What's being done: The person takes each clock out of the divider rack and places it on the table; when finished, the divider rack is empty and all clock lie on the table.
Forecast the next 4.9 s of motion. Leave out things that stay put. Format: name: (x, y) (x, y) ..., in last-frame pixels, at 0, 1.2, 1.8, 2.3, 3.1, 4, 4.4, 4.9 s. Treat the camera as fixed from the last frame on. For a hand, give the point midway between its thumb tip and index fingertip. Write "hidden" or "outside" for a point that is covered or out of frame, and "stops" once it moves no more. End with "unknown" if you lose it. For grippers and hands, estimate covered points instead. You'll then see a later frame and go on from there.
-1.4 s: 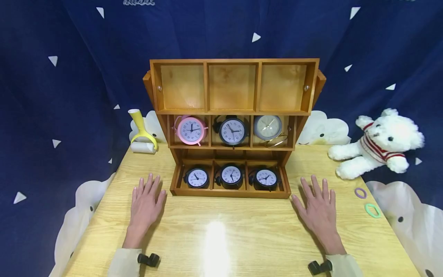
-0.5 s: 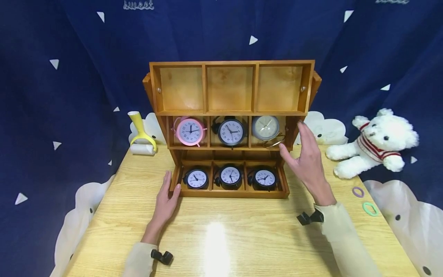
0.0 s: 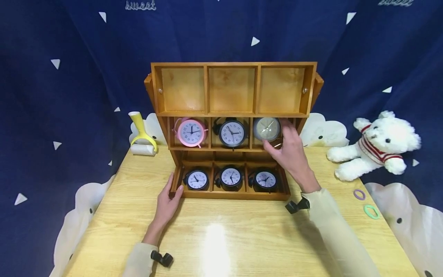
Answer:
grey round alarm clock: (267, 129) (267, 129) (269, 129) (275, 132) (290, 140) (320, 149) (311, 152) (300, 152)
right hand: (273, 130) (267, 129) (269, 130) (275, 132) (291, 140) (319, 150) (311, 153) (300, 154)

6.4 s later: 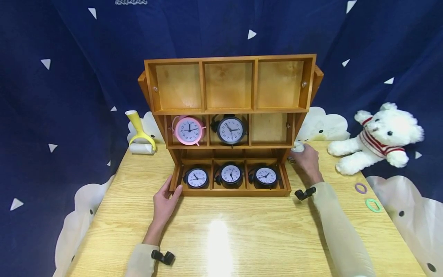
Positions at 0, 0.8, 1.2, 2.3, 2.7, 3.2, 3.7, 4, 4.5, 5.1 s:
right hand: (296, 151) (308, 148) (313, 150) (281, 147) (263, 142) (246, 137) (233, 131) stops

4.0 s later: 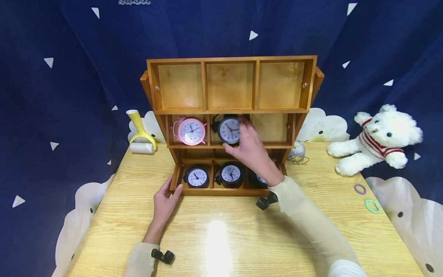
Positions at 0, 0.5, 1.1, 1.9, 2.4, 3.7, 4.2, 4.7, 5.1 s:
black twin-bell alarm clock: (230, 130) (230, 130) (230, 131) (235, 133) (246, 140) (345, 152) (339, 148) (328, 157) (324, 154)
right hand: (233, 131) (233, 131) (232, 132) (237, 135) (248, 140) (347, 152) (341, 149) (330, 157) (325, 154)

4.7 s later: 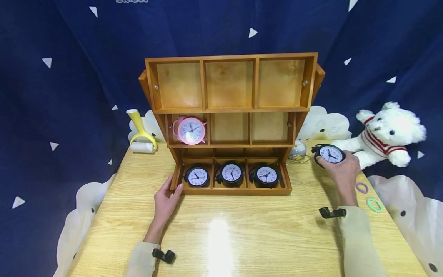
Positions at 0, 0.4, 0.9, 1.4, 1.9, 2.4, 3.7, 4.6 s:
black twin-bell alarm clock: (330, 155) (325, 153) (322, 151) stops
right hand: (332, 155) (327, 153) (324, 153) (320, 155) (325, 149) (327, 147) (281, 172) (268, 177)

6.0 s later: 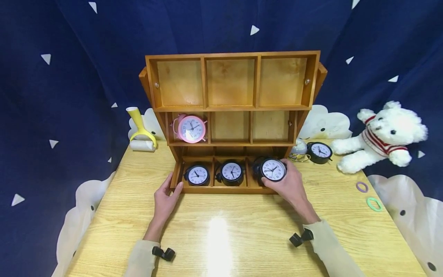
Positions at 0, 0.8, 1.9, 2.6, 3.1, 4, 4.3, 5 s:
black twin-bell alarm clock: (272, 170) (304, 173) (338, 183) (344, 185) (348, 186) stops
right hand: (273, 171) (307, 173) (340, 183) (344, 185) (352, 185) (345, 173) (321, 172) (271, 172)

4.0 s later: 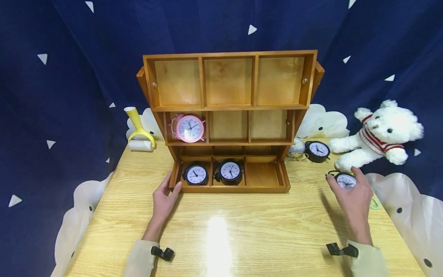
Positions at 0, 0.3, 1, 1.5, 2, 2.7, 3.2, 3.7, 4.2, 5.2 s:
black twin-bell alarm clock: (230, 172) (230, 172) (230, 172) (230, 172) (230, 172) (230, 171) (232, 169) (241, 167) (271, 171) (320, 183)
right hand: (342, 171) (319, 171) (270, 171) (248, 169) (235, 168) (233, 173) (234, 170) (244, 168) (275, 172) (322, 184)

